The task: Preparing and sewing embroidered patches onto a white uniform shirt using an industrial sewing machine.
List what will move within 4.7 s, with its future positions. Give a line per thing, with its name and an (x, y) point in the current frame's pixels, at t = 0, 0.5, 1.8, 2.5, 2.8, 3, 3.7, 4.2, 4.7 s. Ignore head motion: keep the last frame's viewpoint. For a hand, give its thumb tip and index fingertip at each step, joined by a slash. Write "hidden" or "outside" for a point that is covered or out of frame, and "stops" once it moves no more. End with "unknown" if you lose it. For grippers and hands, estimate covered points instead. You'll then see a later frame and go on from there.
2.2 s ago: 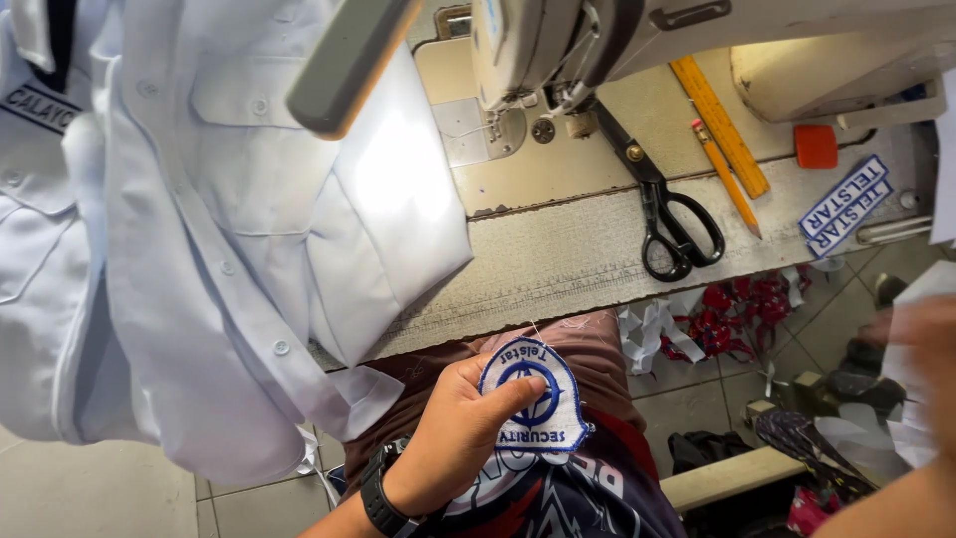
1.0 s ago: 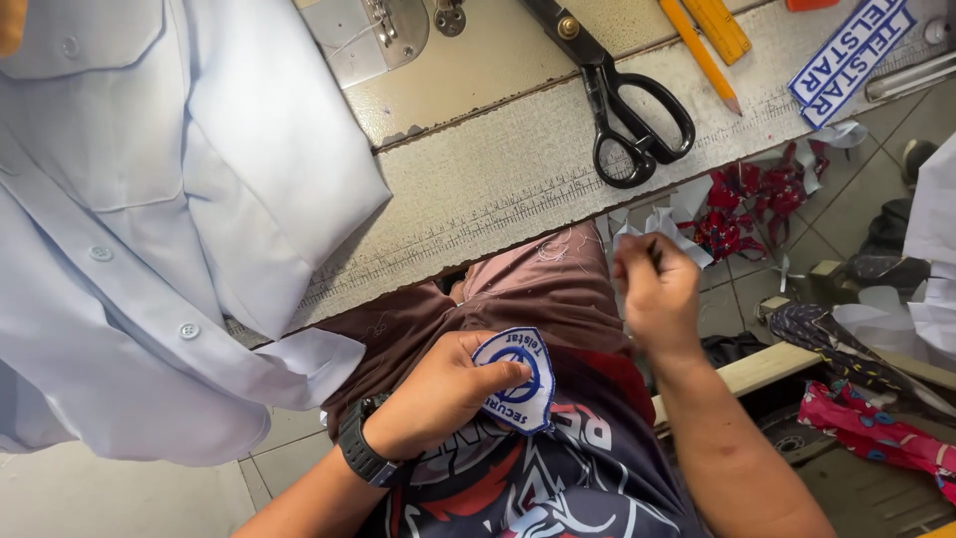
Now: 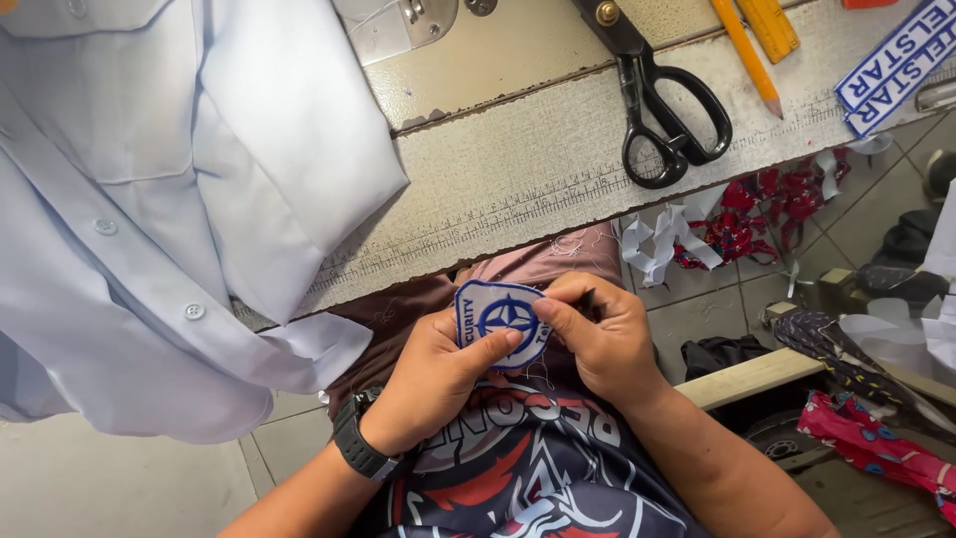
blue and white shield security patch: (502, 324) (506, 335) (547, 343) (507, 370) (508, 371) (505, 374) (507, 375) (509, 339) (515, 397)
small black thread snips: (589, 311) hidden hidden (643, 280) (637, 286) (633, 291) (620, 306) (626, 292) (543, 342)
left hand: (518, 333)/(513, 335) (519, 347)/(527, 335) (544, 354)/(538, 355) (513, 368)/(513, 377) (517, 369)/(518, 371) (512, 371)/(510, 381) (515, 372)/(512, 381) (514, 347)/(518, 345) (530, 394)/(479, 401)
right hand: (539, 302)/(547, 313) (552, 323)/(545, 284) (560, 339)/(562, 331) (602, 261)/(593, 294) (529, 329)/(542, 344) (614, 260)/(612, 294) (583, 285)/(586, 301) (592, 274)/(566, 298) (490, 354)/(492, 355)

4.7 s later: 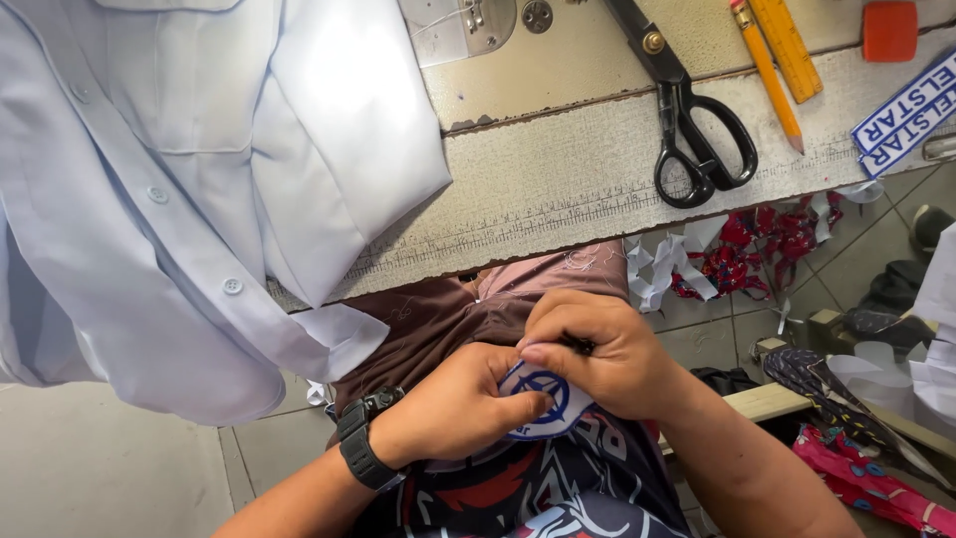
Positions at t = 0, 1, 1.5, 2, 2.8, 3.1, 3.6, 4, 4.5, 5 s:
blue and white shield security patch: (541, 399) (522, 396) (514, 343) (508, 362) (523, 382) (529, 388) (538, 397) (520, 383) (524, 336) (492, 288)
small black thread snips: (577, 345) hidden hidden (747, 276) (611, 339) (594, 343) (569, 349) (621, 315) (689, 271) (668, 283)
left hand: (551, 399)/(502, 402) (529, 403)/(514, 403) (525, 336)/(522, 343) (520, 354)/(524, 355) (531, 377)/(524, 384) (540, 388)/(541, 384) (549, 397)/(528, 404) (527, 380)/(520, 388) (525, 339)/(528, 364) (484, 298)/(507, 310)
right hand: (524, 353)/(525, 355) (534, 374)/(531, 349) (596, 278)/(569, 292) (711, 245)/(697, 256) (562, 324)/(564, 340) (554, 323)/(555, 341) (524, 356)/(521, 356) (642, 255)/(622, 276) (642, 252)/(635, 272) (552, 334)/(549, 324)

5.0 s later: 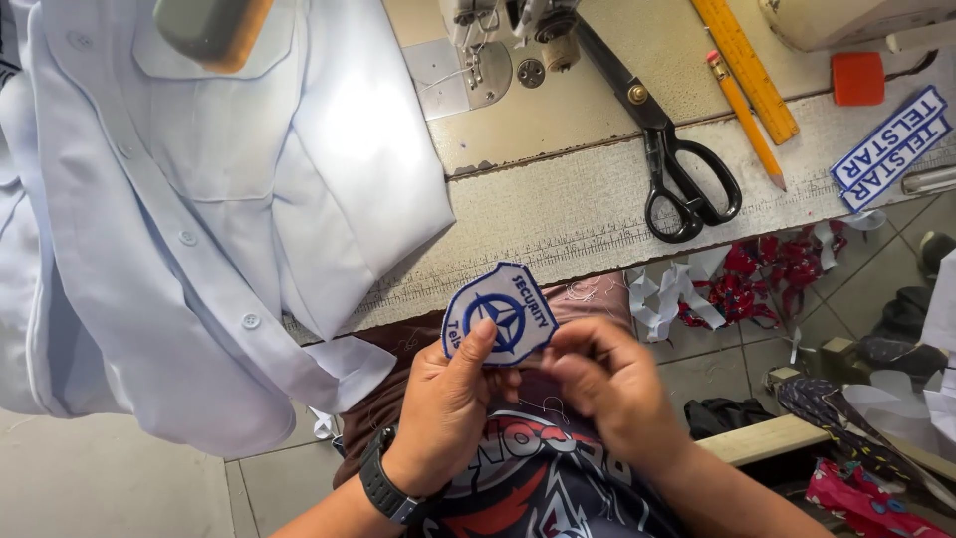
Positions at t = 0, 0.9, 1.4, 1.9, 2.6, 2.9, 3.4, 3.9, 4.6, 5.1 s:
blue and white shield security patch: (496, 317) (501, 339) (570, 315) (868, 156) stops
blue and white shield security patch: hidden hidden hidden outside outside (706, 250) (501, 327) (487, 325) (509, 358) (529, 369)
small black thread snips: (664, 312) (626, 333) (855, 246) outside outside (792, 320) (601, 342) hidden hidden hidden
left hand: (489, 326)/(512, 338) (515, 355)/(527, 354) (535, 365)/(540, 378) (505, 352)/(515, 349) (511, 345)/(521, 337) (654, 397)/(646, 308) (517, 344)/(522, 345) (497, 339)/(503, 339) (522, 346)/(511, 362) (531, 357)/(523, 371)
right hand: (555, 361)/(552, 351) (594, 325)/(568, 339) (602, 325)/(595, 328) outside outside (729, 292)/(748, 311) (558, 326)/(554, 345) (593, 310)/(590, 340) (551, 348)/(548, 382) (547, 336)/(547, 354)

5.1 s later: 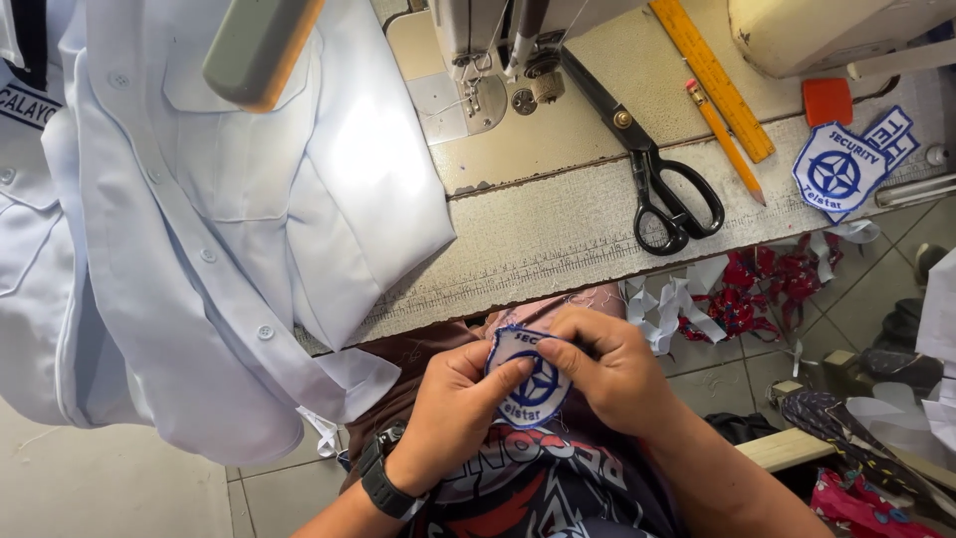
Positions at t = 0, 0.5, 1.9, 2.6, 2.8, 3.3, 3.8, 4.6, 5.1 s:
blue and white shield security patch: (527, 375) (534, 414) (520, 392) (519, 405) (521, 407) (523, 408) (523, 416) (528, 430) (532, 435)
small black thread snips: hidden hidden hidden (629, 351) (608, 369) (600, 382) (648, 342) (577, 397) (583, 383)
left hand: (530, 364)/(522, 377) (539, 405)/(522, 422) (526, 378)/(526, 375) (524, 389)/(519, 397) (528, 390)/(519, 399) (531, 394)/(523, 402) (528, 399)/(527, 405) (543, 417)/(522, 431) (542, 420)/(522, 432)
right hand: (543, 343)/(544, 360) (564, 358)/(560, 340) (548, 358)/(540, 328) (598, 321)/(607, 325) (567, 370)/(569, 350) (564, 359)/(574, 359) (617, 321)/(628, 322) (540, 389)/(547, 394) (548, 368)/(555, 373)

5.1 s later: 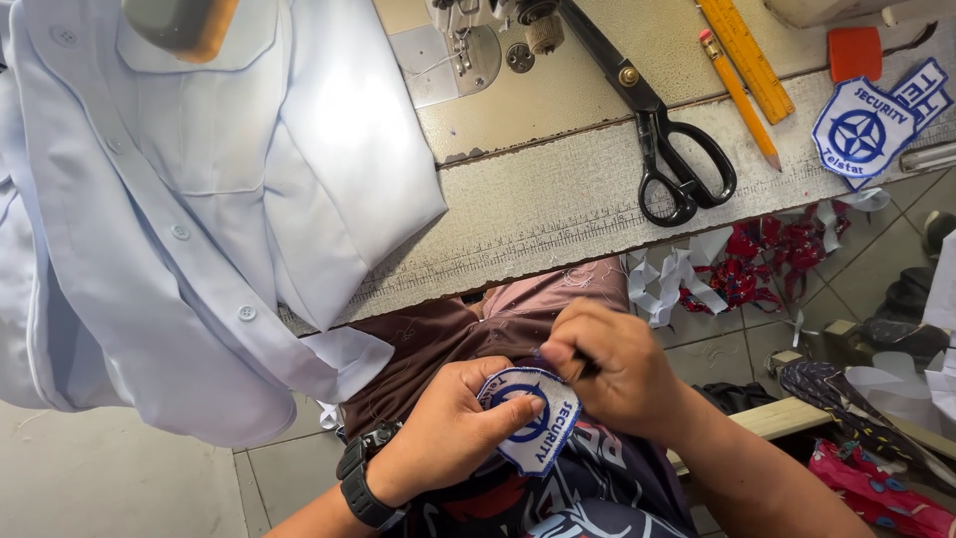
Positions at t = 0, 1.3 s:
right hand: (547, 349)/(555, 354) (584, 291)/(580, 313)

